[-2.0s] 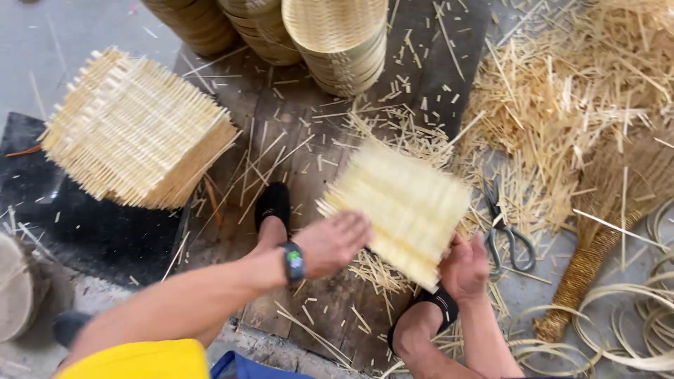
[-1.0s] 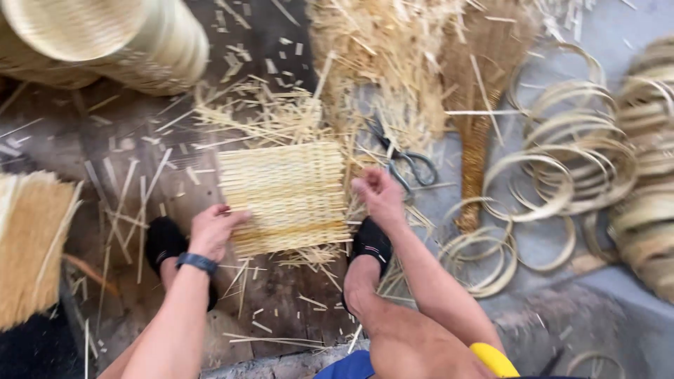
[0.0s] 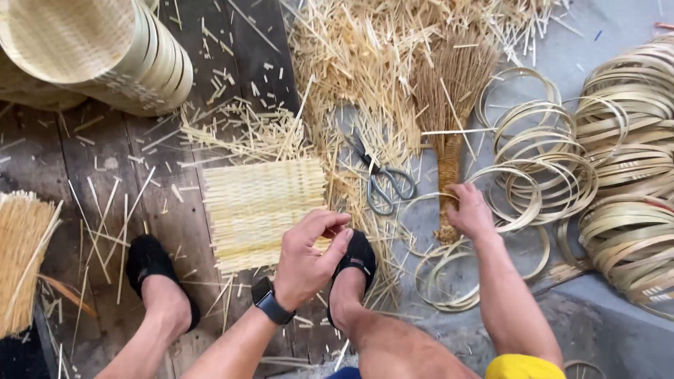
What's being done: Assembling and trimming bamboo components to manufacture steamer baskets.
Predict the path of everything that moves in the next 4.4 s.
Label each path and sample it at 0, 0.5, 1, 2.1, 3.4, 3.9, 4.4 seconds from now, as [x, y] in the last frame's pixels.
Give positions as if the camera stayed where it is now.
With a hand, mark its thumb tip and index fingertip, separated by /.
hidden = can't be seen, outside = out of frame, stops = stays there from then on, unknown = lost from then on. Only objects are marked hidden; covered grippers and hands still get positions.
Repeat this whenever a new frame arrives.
single bamboo hoop: [432, 224] [432, 219] [376, 258] [308, 208] [287, 212] [284, 210] [282, 210]
left hand: [343, 229]/[342, 214] [363, 234]/[365, 225] [340, 207]/[353, 216] [244, 181]/[270, 201] [216, 209]/[230, 229] [233, 211]/[230, 210] [239, 216]/[233, 212]
right hand: [450, 203]/[453, 181] [449, 214]/[454, 209] [355, 219]/[358, 198] [349, 178]/[340, 179] [341, 187]/[328, 189] [321, 197]/[326, 191] [320, 197]/[324, 191]

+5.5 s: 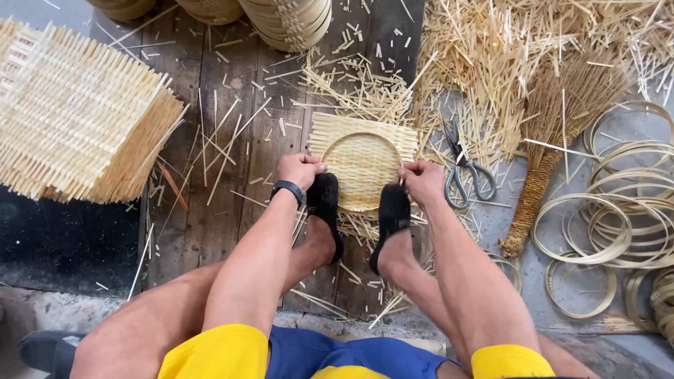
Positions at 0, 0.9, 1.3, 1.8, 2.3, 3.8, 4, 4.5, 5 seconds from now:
woven bamboo mat / tray base: [361, 163] [389, 158] [392, 160] [369, 176] [368, 172] hidden hidden hidden hidden
single bamboo hoop: [361, 172] [384, 168] [384, 168] hidden hidden hidden hidden hidden hidden
grey-handled scissors: [463, 164] [463, 164] [463, 164] [463, 164] [463, 164] [455, 185] [458, 182] [435, 189] [429, 179]
left hand: [322, 166]/[317, 164] [372, 130]/[379, 127] [371, 133]/[378, 130] [371, 135]/[374, 137] [371, 122]/[366, 131] [386, 185]/[391, 138] [374, 195]/[389, 147] [386, 188]/[382, 138] [390, 192]/[393, 144]
right hand: [400, 171]/[403, 169] [346, 207]/[352, 160] [350, 206]/[352, 165] [385, 140]/[383, 137] [399, 123]/[399, 134] [444, 208]/[449, 205] [438, 201]/[441, 203] [423, 201]/[440, 209] [442, 186]/[455, 187]

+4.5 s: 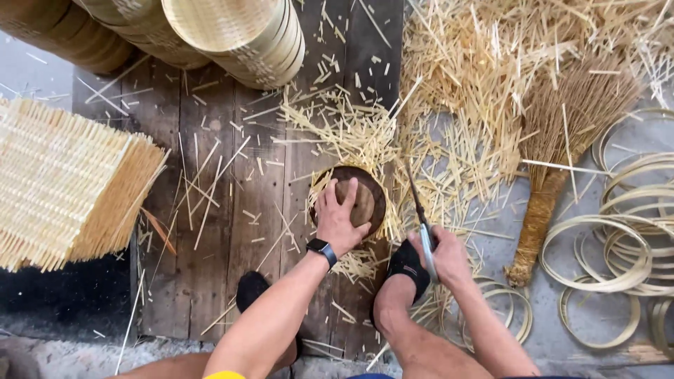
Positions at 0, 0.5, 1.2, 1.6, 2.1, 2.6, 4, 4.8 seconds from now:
grey-handled scissors: [422, 223] [419, 208] [408, 199] [408, 201] [403, 195] [408, 194] [407, 206] [404, 200]
left hand: [367, 227]/[355, 179] [371, 232]/[368, 183] [364, 230]/[367, 184] [365, 230]/[358, 181] [363, 233]/[366, 181] [342, 235]/[374, 193] [364, 234]/[366, 186] [351, 239]/[381, 210]
right hand: [407, 239]/[428, 246] [431, 217]/[446, 217] [418, 213]/[436, 206] [415, 220]/[439, 207] [417, 213]/[435, 195] [418, 214]/[434, 199] [421, 220]/[433, 205] [413, 217]/[432, 200]

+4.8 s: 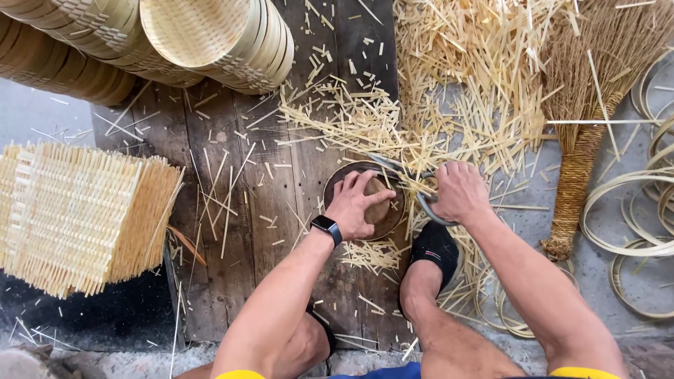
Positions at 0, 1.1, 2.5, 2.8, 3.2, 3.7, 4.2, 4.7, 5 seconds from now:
woven bamboo mat / tray base: hidden hidden hidden hidden hidden hidden [370, 176] [327, 184] [317, 183]
single bamboo hoop: hidden hidden [374, 199] [374, 198] [370, 200] [360, 200] [370, 180] [327, 184] [317, 183]
grey-handled scissors: [415, 181] [463, 223] [490, 143] stops
round dark wooden mold: [364, 200] [361, 193] [375, 199] [375, 198] [370, 200] [361, 200] [379, 188] [409, 207] [403, 214]
left hand: [366, 228]/[392, 194] [377, 204]/[352, 165] [338, 185]/[332, 186] [341, 193]/[338, 192] [343, 221]/[343, 210] [332, 208]/[332, 192] [350, 190]/[348, 174] [291, 165]/[296, 175] [302, 170]/[295, 166]
right hand: [429, 196]/[448, 175] [471, 236]/[482, 230] [408, 209]/[406, 214] [408, 206]/[408, 211] [399, 216]/[409, 195] [377, 219]/[404, 168] [370, 198]/[393, 183] [432, 212]/[418, 200] [426, 224]/[419, 208]

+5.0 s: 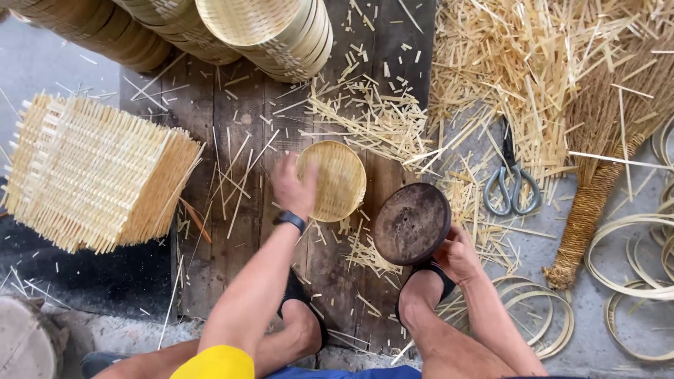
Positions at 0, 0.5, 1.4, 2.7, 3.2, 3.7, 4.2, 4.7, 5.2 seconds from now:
woven bamboo mat / tray base: [332, 181] [361, 120] outside outside outside stops
single bamboo hoop: [332, 181] [361, 120] outside outside outside stops
round dark wooden mold: [412, 223] [391, 201] [386, 198] [367, 188] [367, 188] [367, 188] [367, 188] [367, 188] hidden
square woven bamboo mat: [86, 171] [86, 171] [86, 171] [86, 171] [86, 171] [86, 171] [85, 170] [215, 137] [370, 174]
left hand: [319, 166]/[312, 162] [340, 171]/[352, 161] [262, 44]/[258, 11] [254, 32]/[278, 16] [256, 36]/[274, 16] [255, 38]/[256, 12] [146, 189]/[108, 169] [215, 180]/[219, 190] [246, 54]/[225, 57]
right hand: [432, 237]/[427, 221] [416, 217]/[413, 214] [429, 212]/[419, 219] [405, 219]/[399, 229] [408, 221]/[399, 225] [409, 218]/[400, 221] [409, 214]/[400, 222] [424, 206]/[410, 206] [417, 196]/[419, 195]

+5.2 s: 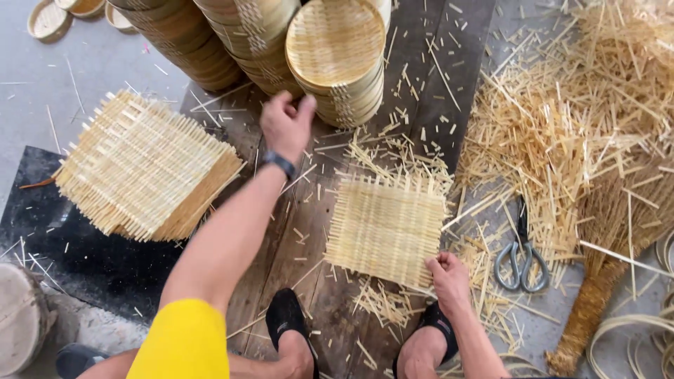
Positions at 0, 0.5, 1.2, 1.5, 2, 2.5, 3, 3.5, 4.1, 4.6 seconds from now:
square woven bamboo mat: [386, 230] [390, 238] [395, 233] [396, 240] [401, 233] [400, 228] [407, 223] [417, 226] stops
bunch of pale bamboo hoops: [632, 350] [632, 350] [632, 350] [632, 350] [632, 350] [632, 350] [632, 350] [629, 346] outside [659, 344]
left hand: [317, 105]/[297, 103] [297, 62]/[294, 62] [353, 209]/[331, 191] [355, 233]/[351, 226] [377, 264]/[405, 238] [378, 268]/[406, 240] [381, 266]/[410, 237] [393, 260]/[411, 226] [423, 258]/[434, 221] [525, 252]/[533, 266]
right hand: [428, 260]/[429, 259] [431, 270]/[434, 270] [428, 253]/[435, 249] [428, 261]/[431, 252] [429, 256]/[437, 255] [512, 301]/[517, 301] outside/[621, 370] [589, 361]/[590, 356] outside/[635, 375] outside

